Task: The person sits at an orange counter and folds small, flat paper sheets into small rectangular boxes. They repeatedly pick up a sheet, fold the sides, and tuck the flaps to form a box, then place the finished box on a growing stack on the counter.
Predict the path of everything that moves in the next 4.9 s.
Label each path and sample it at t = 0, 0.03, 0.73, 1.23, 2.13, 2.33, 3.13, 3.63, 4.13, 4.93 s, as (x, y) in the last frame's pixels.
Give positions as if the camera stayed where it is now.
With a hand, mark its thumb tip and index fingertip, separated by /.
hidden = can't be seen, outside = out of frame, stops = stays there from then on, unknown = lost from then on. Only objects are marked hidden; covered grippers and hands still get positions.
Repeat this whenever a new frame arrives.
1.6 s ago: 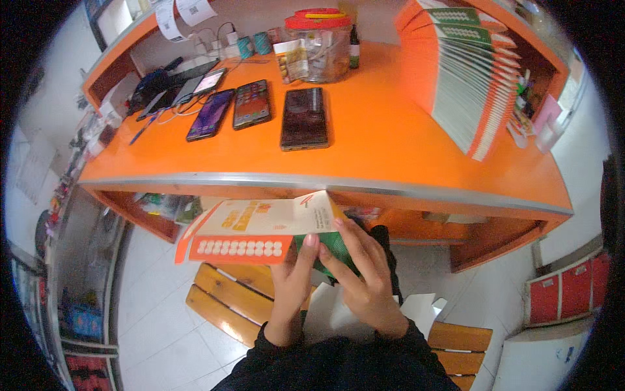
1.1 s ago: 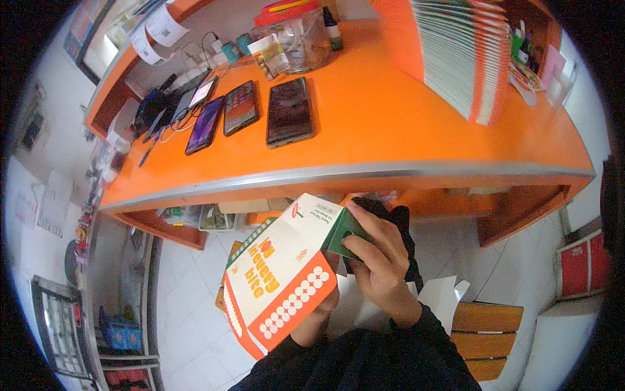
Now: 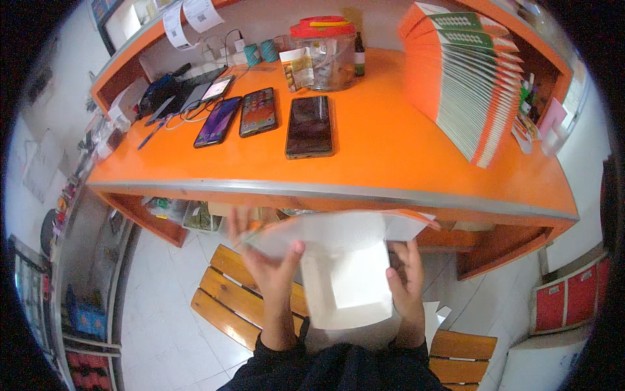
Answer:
orange, green and white paper box: (342, 259) (336, 255) (372, 285) (385, 277) (366, 287) (364, 288) (359, 279) (361, 282) (368, 296) (373, 300)
left hand: (300, 240)/(262, 219) (297, 236)/(268, 214) (359, 255)/(336, 216) (391, 271)/(388, 237) (350, 249)/(348, 240) (354, 247)/(354, 241) (353, 249)/(330, 230) (347, 242)/(317, 213) (373, 259)/(373, 247) (372, 271)/(373, 265)
right hand: (385, 270)/(398, 233) (381, 273)/(393, 234) (407, 261)/(455, 240) (423, 252)/(439, 226) (378, 271)/(384, 261) (379, 270)/(383, 263) (364, 297)/(378, 264) (395, 262)/(392, 231) (388, 269)/(396, 257) (391, 257)/(395, 245)

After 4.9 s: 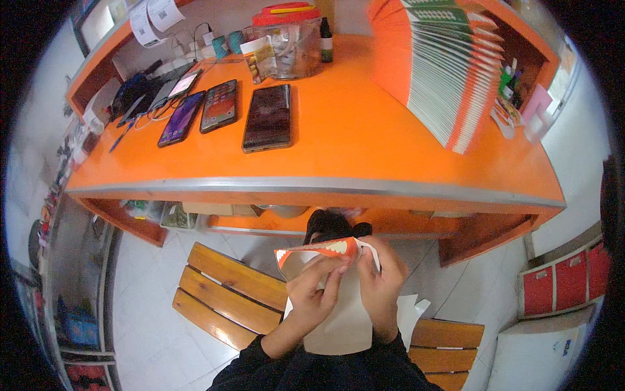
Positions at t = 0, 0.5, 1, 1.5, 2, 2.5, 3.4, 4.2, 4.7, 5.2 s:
orange, green and white paper box: (342, 298) (279, 304) (270, 306) (299, 282) (348, 325) (353, 333) (261, 241) (444, 34) (450, 41) (445, 45)
left hand: (340, 267)/(340, 261) (316, 262)/(314, 258) (316, 262)/(312, 257) (355, 286)/(356, 258) (351, 272)/(351, 273) (334, 292)/(352, 282) (204, 238)/(240, 217) (448, 70)/(464, 56) (457, 95)/(450, 70) (441, 62)/(436, 43)
right hand: (360, 251)/(363, 239) (332, 261)/(344, 247) (331, 276)/(352, 242) (364, 271)/(397, 253) (408, 293)/(392, 274) (377, 289)/(384, 287) (453, 36)/(469, 46) (435, 84)/(449, 67) (452, 115)/(467, 95) (446, 95)/(459, 71)

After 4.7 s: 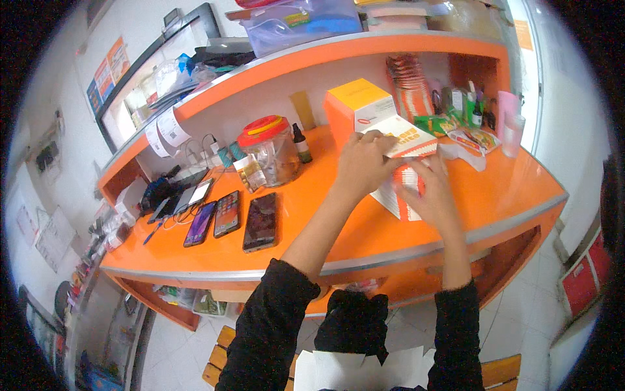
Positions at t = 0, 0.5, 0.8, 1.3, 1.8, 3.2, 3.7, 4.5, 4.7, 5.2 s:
orange, green and white paper box: (379, 117) (383, 120) (384, 122) (382, 125) (348, 79) stops
orange, green and white paper box: (359, 371) (359, 371) (359, 371) (359, 371) (359, 371) (347, 290) (338, 306) (344, 305) (335, 314) (332, 328)
left hand: (402, 162)/(393, 141) (381, 139)/(377, 120) (365, 104)/(350, 89) (365, 124)/(350, 100) (320, 342)/(329, 322) (263, 307)/(286, 278) (327, 307)/(269, 283) (328, 319)/(317, 293) (316, 325)/(309, 308) (284, 331)/(280, 312)
right hand: (401, 183)/(410, 158) (394, 167)/(401, 137) (392, 174)/(398, 142) (395, 166)/(402, 143) (357, 232)/(364, 191) (366, 282)/(381, 259) (342, 313)/(355, 314) (325, 297)/(344, 260) (306, 296)/(312, 270) (302, 310)/(303, 285)

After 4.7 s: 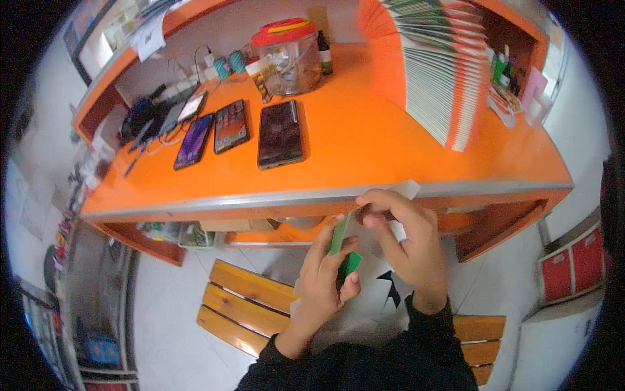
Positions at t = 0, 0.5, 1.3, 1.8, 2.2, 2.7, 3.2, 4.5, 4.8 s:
orange, green and white paper box: (366, 249) (373, 265) (378, 250) (355, 270) (317, 258) (320, 250) (312, 249) (367, 253) (382, 261)
left hand: (363, 266)/(353, 244) (323, 276)/(314, 251) (344, 283)/(327, 260) (304, 244)/(307, 230) (342, 252)/(318, 222) (341, 258)/(334, 248) (326, 259)/(316, 248) (324, 264)/(320, 261) (332, 282)/(331, 275)
right hand: (364, 229)/(369, 195) (354, 248)/(355, 214) (345, 256)/(361, 228) (346, 266)/(378, 222) (337, 268)/(334, 243) (349, 252)/(351, 241) (331, 267)/(327, 255) (336, 286)/(341, 266) (338, 290)/(346, 268)

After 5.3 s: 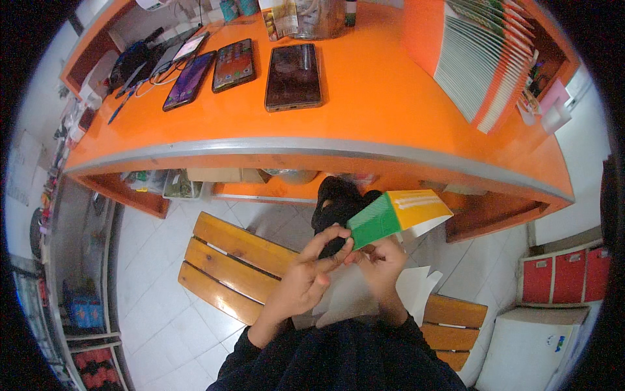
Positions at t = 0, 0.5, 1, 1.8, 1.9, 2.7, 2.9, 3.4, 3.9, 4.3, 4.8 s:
orange, green and white paper box: (391, 225) (383, 243) (431, 249) (421, 270) (421, 270) (348, 223) (360, 225) (369, 231) (361, 269) (368, 272) (359, 275)
left hand: (333, 274)/(351, 252) (253, 264)/(308, 207) (362, 276)/(381, 253) (368, 256)/(366, 242) (368, 255)/(367, 242) (323, 225)/(319, 210) (321, 236)/(315, 208) (334, 246)/(315, 195) (357, 235)/(329, 187) (368, 257)/(383, 226) (354, 255)/(345, 234)
right hand: (345, 255)/(357, 238) (374, 283)/(376, 276) (405, 254)/(423, 232) (383, 255)/(383, 240) (384, 255)/(383, 239) (359, 270)/(373, 246) (401, 233)/(455, 203) (414, 232)/(424, 199) (383, 243)/(416, 206) (399, 231)/(421, 193) (359, 250)/(371, 229)

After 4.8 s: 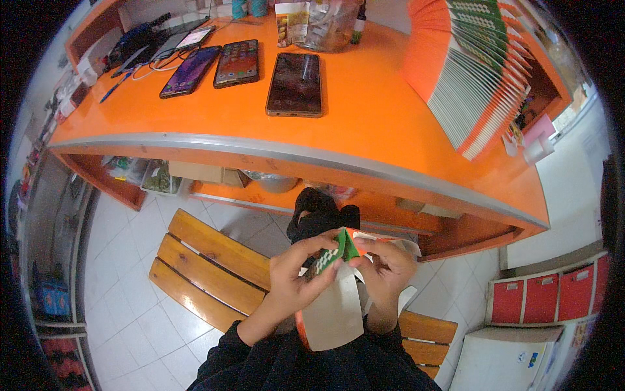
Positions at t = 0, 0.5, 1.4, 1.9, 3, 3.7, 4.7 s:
orange, green and white paper box: (342, 283) (338, 288) (326, 273) (310, 281) (301, 273) (283, 267) (308, 303)
left hand: (338, 264)/(331, 244) (341, 268)/(340, 251) (309, 234)/(280, 204) (330, 265)/(334, 251) (321, 274)/(324, 262) (313, 273)/(314, 269) (282, 286)/(290, 272)
right hand: (343, 260)/(356, 241) (341, 248)/(358, 237) (352, 252)/(364, 223) (348, 258)/(352, 249) (341, 250)/(353, 237) (319, 274)/(323, 269) (359, 306)/(353, 263)

